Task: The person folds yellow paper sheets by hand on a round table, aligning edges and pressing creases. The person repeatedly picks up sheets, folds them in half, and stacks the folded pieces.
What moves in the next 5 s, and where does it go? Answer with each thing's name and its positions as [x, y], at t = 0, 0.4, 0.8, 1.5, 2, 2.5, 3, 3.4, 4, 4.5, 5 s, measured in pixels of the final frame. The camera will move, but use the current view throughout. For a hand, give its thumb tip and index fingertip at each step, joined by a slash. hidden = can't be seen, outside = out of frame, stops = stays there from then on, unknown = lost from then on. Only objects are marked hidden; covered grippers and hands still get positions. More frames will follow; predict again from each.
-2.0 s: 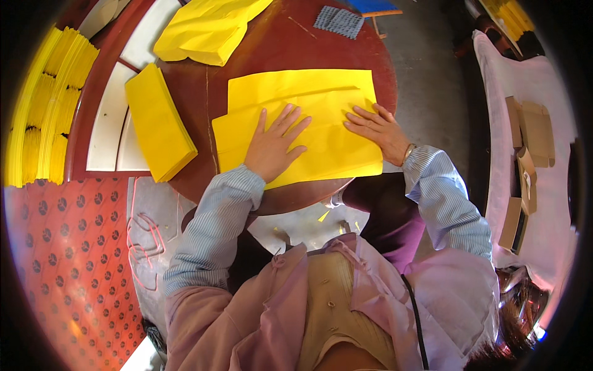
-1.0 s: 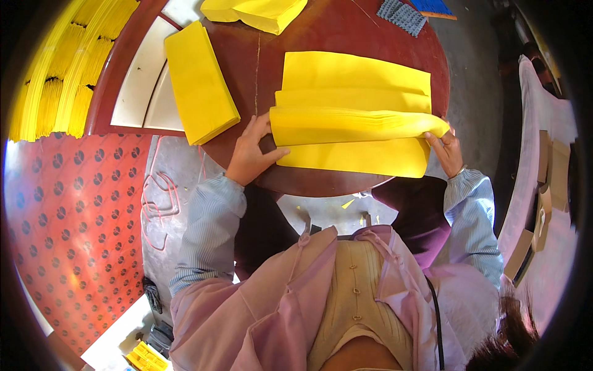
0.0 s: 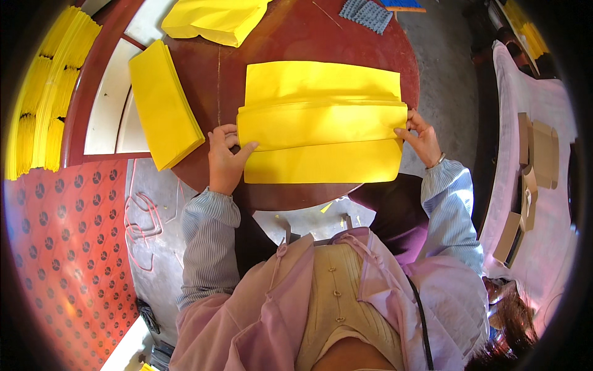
folded yellow paper sheets: [322, 124] [321, 126] [320, 128] [321, 129] [320, 129] [326, 125] [323, 121] [319, 117] [320, 112] [325, 117] [318, 123]
left hand: [253, 143]/[236, 128] [254, 145]/[241, 145] [257, 154]/[244, 135] [253, 150]/[241, 139] [256, 150]/[242, 137] [262, 138]/[283, 107] [315, 127]/[294, 97] [315, 122]/[290, 92] [295, 119]/[291, 95] [289, 130]/[285, 127] [286, 131]/[284, 127]
right hand: [396, 131]/[395, 116] [397, 130]/[408, 107] [397, 131]/[409, 106] [393, 131]/[404, 111] [393, 133]/[406, 110] [389, 130]/[401, 108] [389, 126]/[402, 104] [328, 127]/[328, 100] [324, 127]/[317, 104] [335, 134]/[334, 125] [330, 152]/[333, 148]

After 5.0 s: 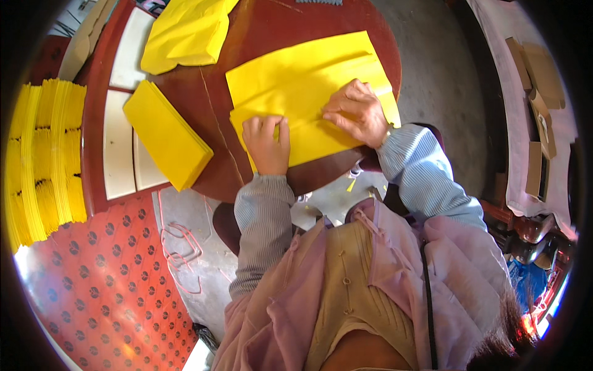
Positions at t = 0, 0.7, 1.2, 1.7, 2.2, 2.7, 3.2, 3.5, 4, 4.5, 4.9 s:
left hand: [284, 122]/[281, 119] [233, 154]/[236, 146] [234, 159]/[236, 150] [242, 245]/[241, 240] [302, 138]/[296, 123] [301, 121]/[294, 115] [302, 122]/[295, 117] [294, 126]/[288, 119] [286, 129]/[280, 123] [279, 137]/[275, 139] [277, 138]/[273, 129]
right hand: [330, 129]/[331, 124] [367, 206]/[371, 202] [370, 209]/[372, 205] [341, 216]/[343, 212] [323, 136]/[317, 128] [337, 108]/[335, 102] [311, 117]/[308, 110] [341, 110]/[341, 106] [351, 104]/[345, 97] [330, 119]/[325, 114] [343, 112]/[340, 107]

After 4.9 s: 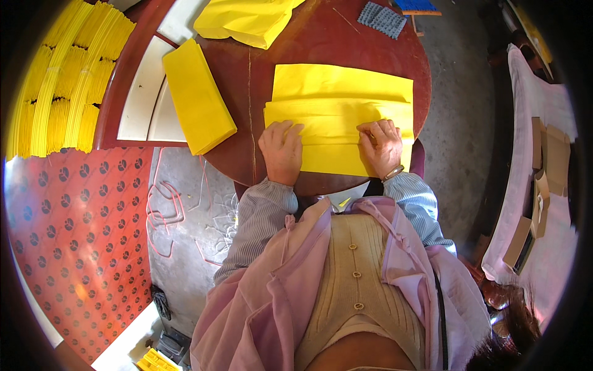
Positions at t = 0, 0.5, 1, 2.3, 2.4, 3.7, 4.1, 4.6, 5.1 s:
left hand: [299, 138]/[299, 128] [308, 140]/[308, 134] [307, 140]/[302, 141] [291, 146]/[290, 142] [290, 145]/[289, 142] [312, 138]/[300, 126] [304, 144]/[299, 133] [318, 136]/[299, 114] [322, 134]/[325, 109]
right hand: [364, 135]/[363, 130] [326, 141]/[322, 133] [371, 140]/[372, 132] [343, 144]/[339, 135] [343, 144]/[340, 134] [406, 135]/[408, 132] [410, 144]/[406, 137] [403, 141]/[407, 139] [405, 140]/[409, 139]

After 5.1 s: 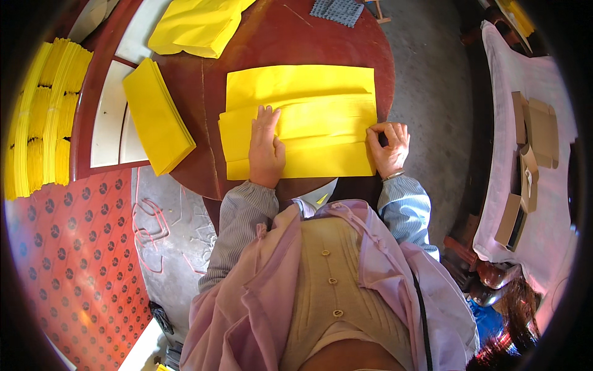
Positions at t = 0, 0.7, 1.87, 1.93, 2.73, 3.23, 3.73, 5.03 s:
folded yellow paper sheets: [298, 122] [299, 125] [298, 124] [298, 124] [300, 115] [303, 121] [261, 102] [274, 117]
left hand: [280, 138]/[280, 112] [301, 139]/[297, 112] [276, 137]/[249, 109] [273, 137]/[244, 110] [270, 126]/[241, 102] [302, 160]/[309, 149] [258, 116]/[257, 90] [224, 78]/[231, 72]
right hand: [371, 132]/[375, 130] [363, 133]/[363, 124] [329, 126]/[343, 96] [329, 126]/[344, 96] [338, 91]/[340, 85] [338, 95]/[338, 90] [319, 133]/[304, 120] [309, 131]/[298, 124]

